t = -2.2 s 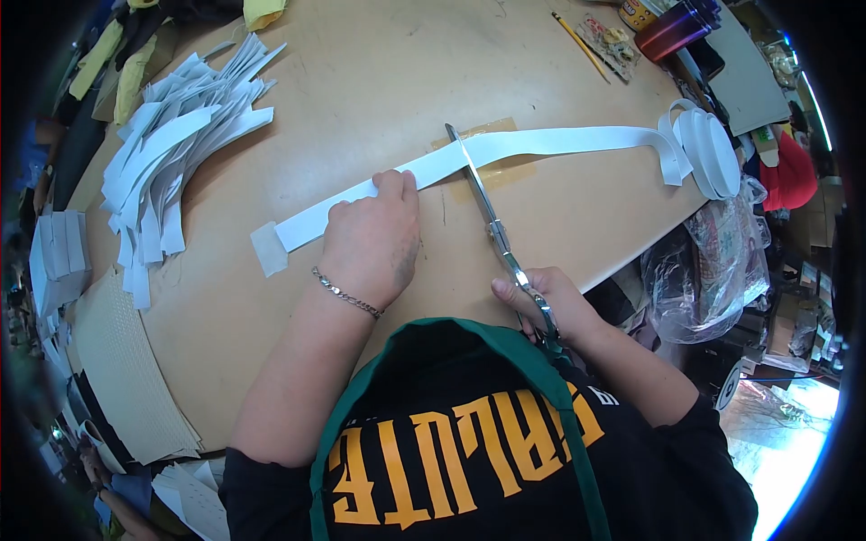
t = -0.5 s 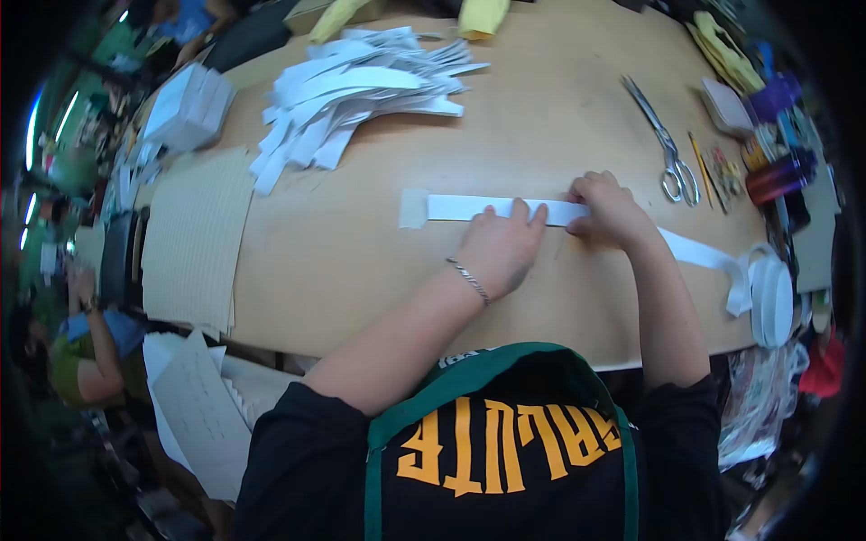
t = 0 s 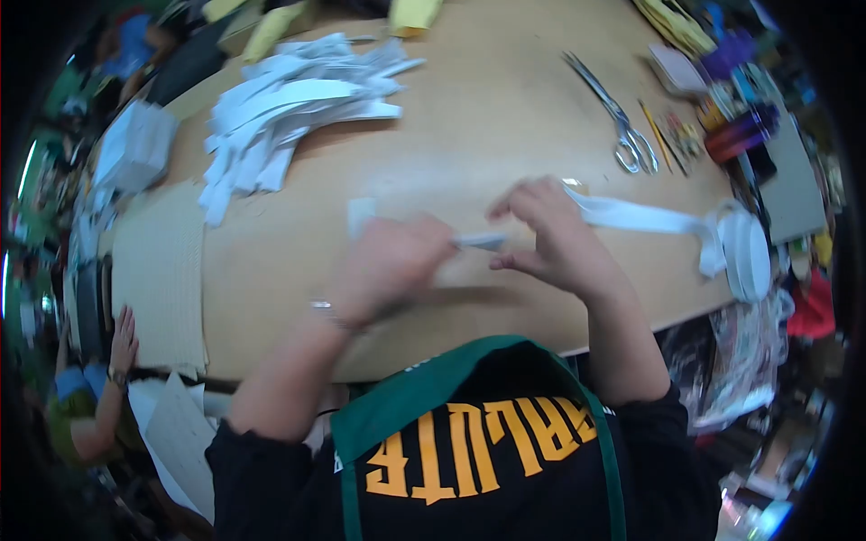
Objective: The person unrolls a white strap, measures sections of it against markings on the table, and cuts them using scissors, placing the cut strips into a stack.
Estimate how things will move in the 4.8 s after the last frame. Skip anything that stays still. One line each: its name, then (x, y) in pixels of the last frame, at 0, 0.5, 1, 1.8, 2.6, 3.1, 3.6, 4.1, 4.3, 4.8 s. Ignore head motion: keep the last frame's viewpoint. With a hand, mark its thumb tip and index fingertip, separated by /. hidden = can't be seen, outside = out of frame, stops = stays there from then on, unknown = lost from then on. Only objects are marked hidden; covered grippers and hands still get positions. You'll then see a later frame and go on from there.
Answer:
long white rolled strap: (649, 219) (683, 221) (708, 230) (636, 236) (407, 284) (577, 228) (576, 236) (556, 241) (549, 243) (497, 218)
cut white strap strip: (463, 241) (283, 99) stops
left hand: (440, 255)/(439, 249) (447, 133)/(460, 77) (560, 218)/(571, 215) (276, 298)/(282, 293) (264, 279)/(272, 261) (381, 231)/(382, 230) (392, 236)/(395, 220) (397, 224)/(403, 220) (392, 222)/(403, 224) (336, 210)/(344, 206)
right hand: (504, 255)/(499, 219) (581, 220)/(588, 198) (610, 247)/(622, 213) (732, 281)/(749, 248) (472, 266)/(471, 265) (724, 257)/(727, 229) (424, 237)/(422, 226) (433, 221)/(438, 225) (433, 223)/(437, 224) (562, 220)/(564, 217)

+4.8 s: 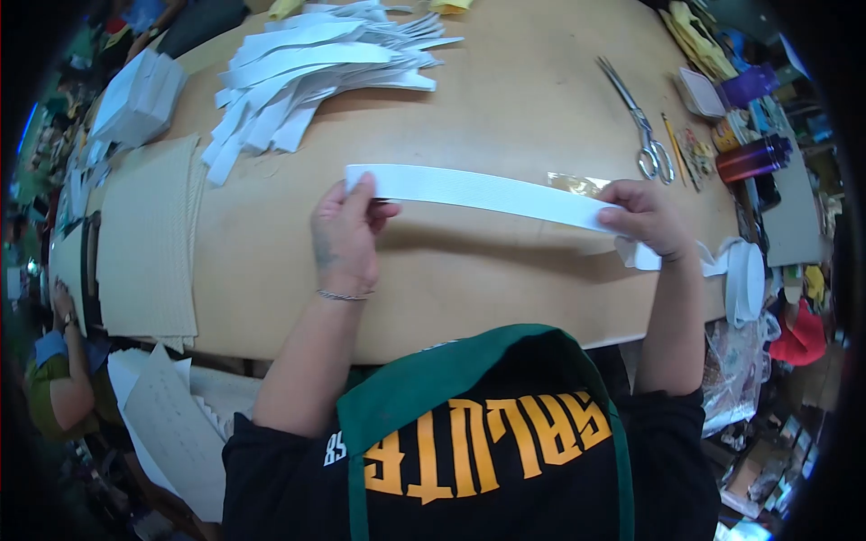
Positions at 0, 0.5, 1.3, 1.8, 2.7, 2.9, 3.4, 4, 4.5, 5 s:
long white rolled strap: (555, 204) (590, 214) (580, 211) (574, 202) (565, 197) (565, 197) (564, 195) (577, 195) (554, 192) (527, 193)
left hand: (367, 176)/(376, 173) (418, 201)/(426, 204) (414, 201)/(418, 202) (381, 216)/(374, 204) (401, 215)/(407, 196) (400, 215)/(405, 195) (402, 214)/(405, 195) (414, 211)/(420, 188) (411, 215)/(429, 189) (439, 231)/(433, 193)
right hand: (597, 216)/(597, 214) (659, 198)/(670, 186) (437, 190)/(437, 190) (430, 185)/(435, 182) (432, 181)/(432, 179) (431, 180)/(431, 178) (431, 179)/(431, 177) (425, 181)/(427, 175) (570, 195)/(575, 187) (573, 197)/(578, 186)

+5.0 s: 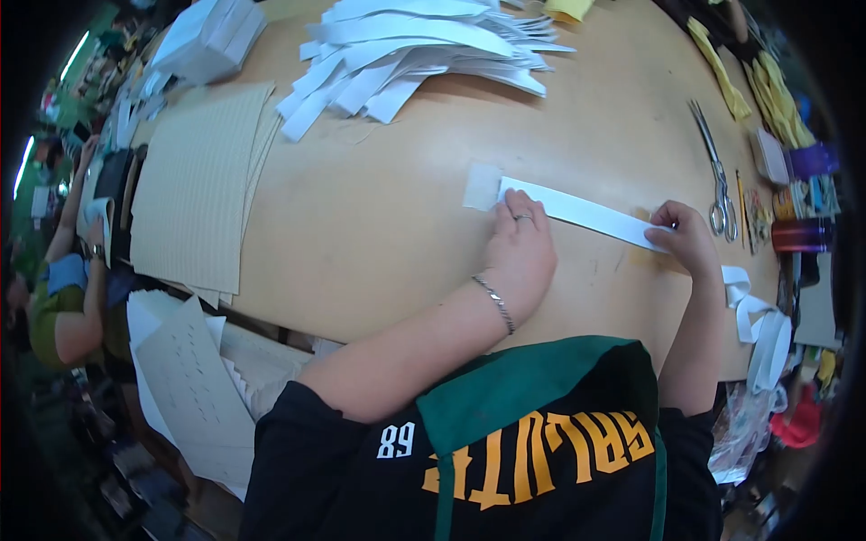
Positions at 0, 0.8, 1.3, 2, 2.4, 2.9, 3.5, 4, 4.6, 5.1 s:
long white rolled strap: (616, 225) (645, 236) (637, 232) (639, 232) (639, 233) (645, 237) (686, 255) (697, 259) (689, 257) (690, 257)
left hand: (527, 242)/(530, 202) (482, 206)/(480, 171) (498, 210)/(496, 181) (485, 207)/(491, 199) (487, 204)/(488, 197) (482, 201)/(482, 193) (516, 223)/(538, 207) (515, 225)/(548, 210) (521, 229)/(542, 213) (585, 239)/(599, 224)
right hand: (652, 237)/(658, 227) (547, 217)/(541, 202) (527, 213)/(523, 199) (520, 210)/(517, 198) (520, 214)/(514, 197) (520, 212)/(516, 198) (533, 216)/(533, 202) (661, 264)/(658, 248) (606, 256)/(608, 236) (604, 255)/(605, 238)

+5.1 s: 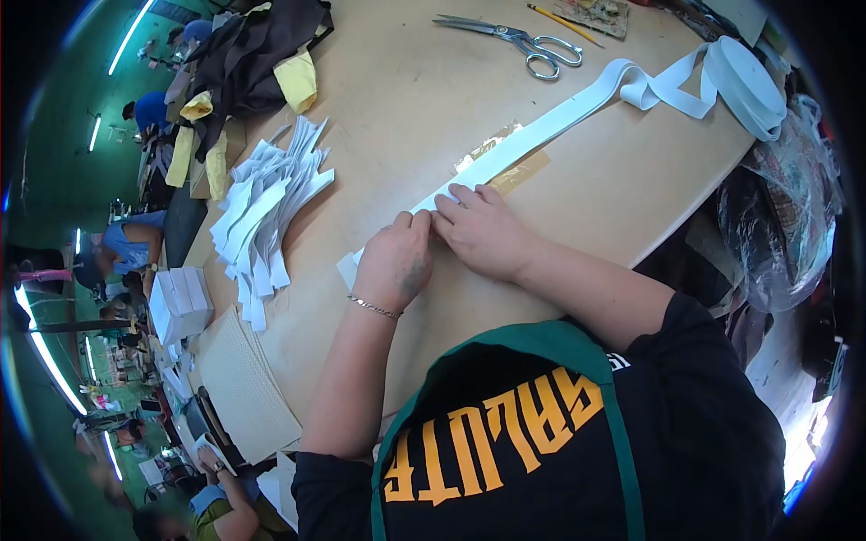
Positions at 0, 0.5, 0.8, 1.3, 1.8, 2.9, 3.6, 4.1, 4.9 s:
silver metal scissors: (513, 35) (513, 35) (515, 38) (609, 176) (550, 268) (518, 238) (552, 39) (507, 41) (507, 41)
long white rolled strap: (528, 139) (518, 144) (518, 144) (518, 144) (518, 144) (484, 151) (541, 101) stops
cut white strap strip: hidden hidden hidden hidden hidden hidden (424, 222) (424, 225) (447, 230)
left hand: (420, 241)/(422, 218) (425, 249)/(428, 213) (433, 250)/(435, 210) (432, 245)/(434, 213) (429, 245)/(433, 217) (432, 243)/(429, 235) (444, 242)/(460, 189) (442, 249)/(445, 197) (417, 243)/(405, 232)
right hand: (450, 232)/(443, 218) (544, 55)/(547, 46) (544, 60)/(553, 57) (629, 241)/(637, 265) (578, 308)/(600, 340) (529, 281)/(555, 314) (548, 76)/(584, 77) (504, 92)/(493, 70) (458, 217)/(439, 197)

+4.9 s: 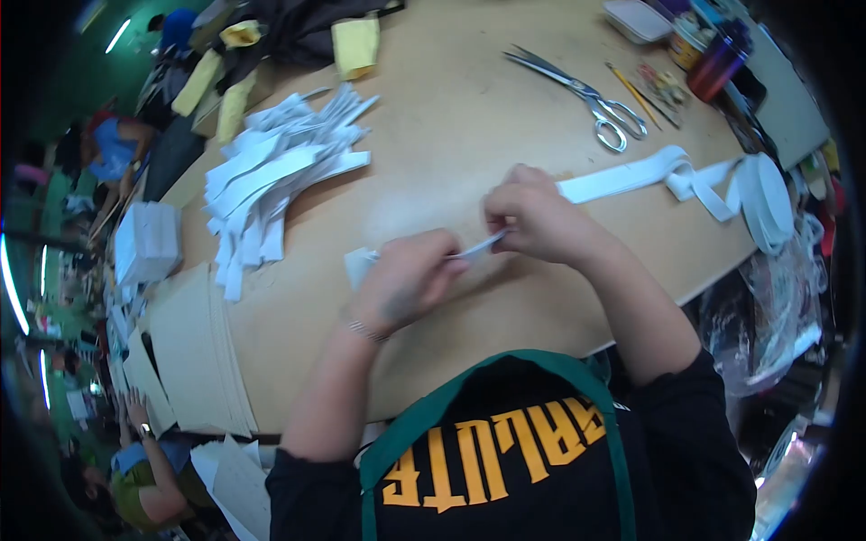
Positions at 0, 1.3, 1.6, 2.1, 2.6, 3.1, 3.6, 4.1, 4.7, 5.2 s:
long white rolled strap: (629, 176) (616, 231) (652, 228) (651, 214) (562, 289) (547, 322) (622, 233) (536, 254) (533, 257) (507, 259)
cut white strap strip: (467, 252) (269, 172) stops
left hand: (460, 265)/(451, 250) (364, 288)/(369, 285) (242, 320)/(243, 327) (243, 376)/(246, 386) (176, 458)/(173, 451) (238, 363)/(240, 365) (436, 285)/(426, 289) (405, 287)/(404, 282) (405, 282)/(404, 279) (371, 284)/(367, 280)
right hand: (504, 251)/(492, 225) (613, 239)/(625, 219) (714, 215)/(724, 187) (762, 226)/(763, 190) (385, 475)/(288, 377) (711, 255)/(713, 252) (503, 251)/(481, 212) (445, 266)/(451, 265) (448, 263)/(451, 261) (397, 269)/(403, 262)

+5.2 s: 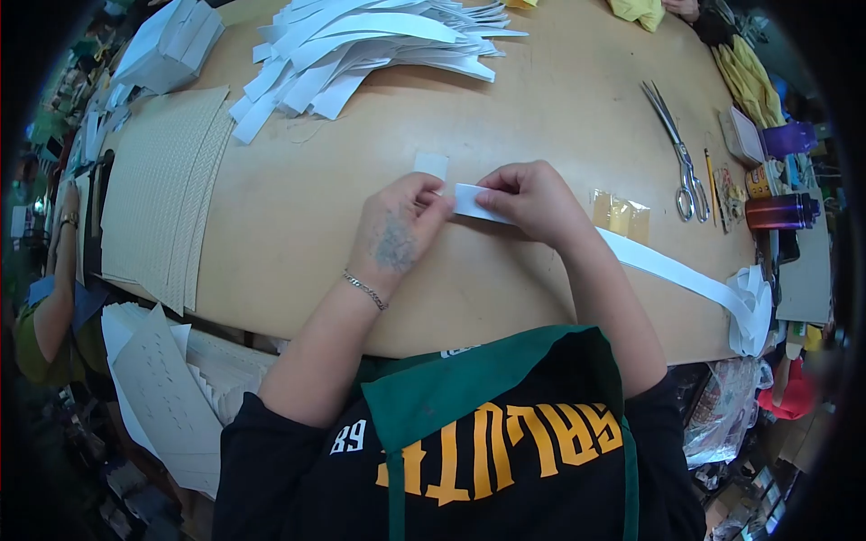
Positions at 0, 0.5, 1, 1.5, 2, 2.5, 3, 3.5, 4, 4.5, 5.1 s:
long white rolled strap: (639, 257) (630, 244) (625, 242) (625, 241) (624, 240) (625, 240) (621, 246) (613, 244) (653, 250) (621, 222) (661, 234)
left hand: (446, 199)/(440, 192) (437, 207)/(443, 198) (436, 208)/(446, 195) (446, 211)/(456, 190) (449, 218)/(461, 199) (463, 246)/(475, 224) (463, 247)/(466, 230) (459, 243)/(465, 220) (460, 233)/(472, 201) (464, 224)/(498, 187) (532, 264)/(550, 201)
right hand: (482, 199)/(484, 195) (473, 182)/(481, 174) (476, 180)/(479, 176) unknown

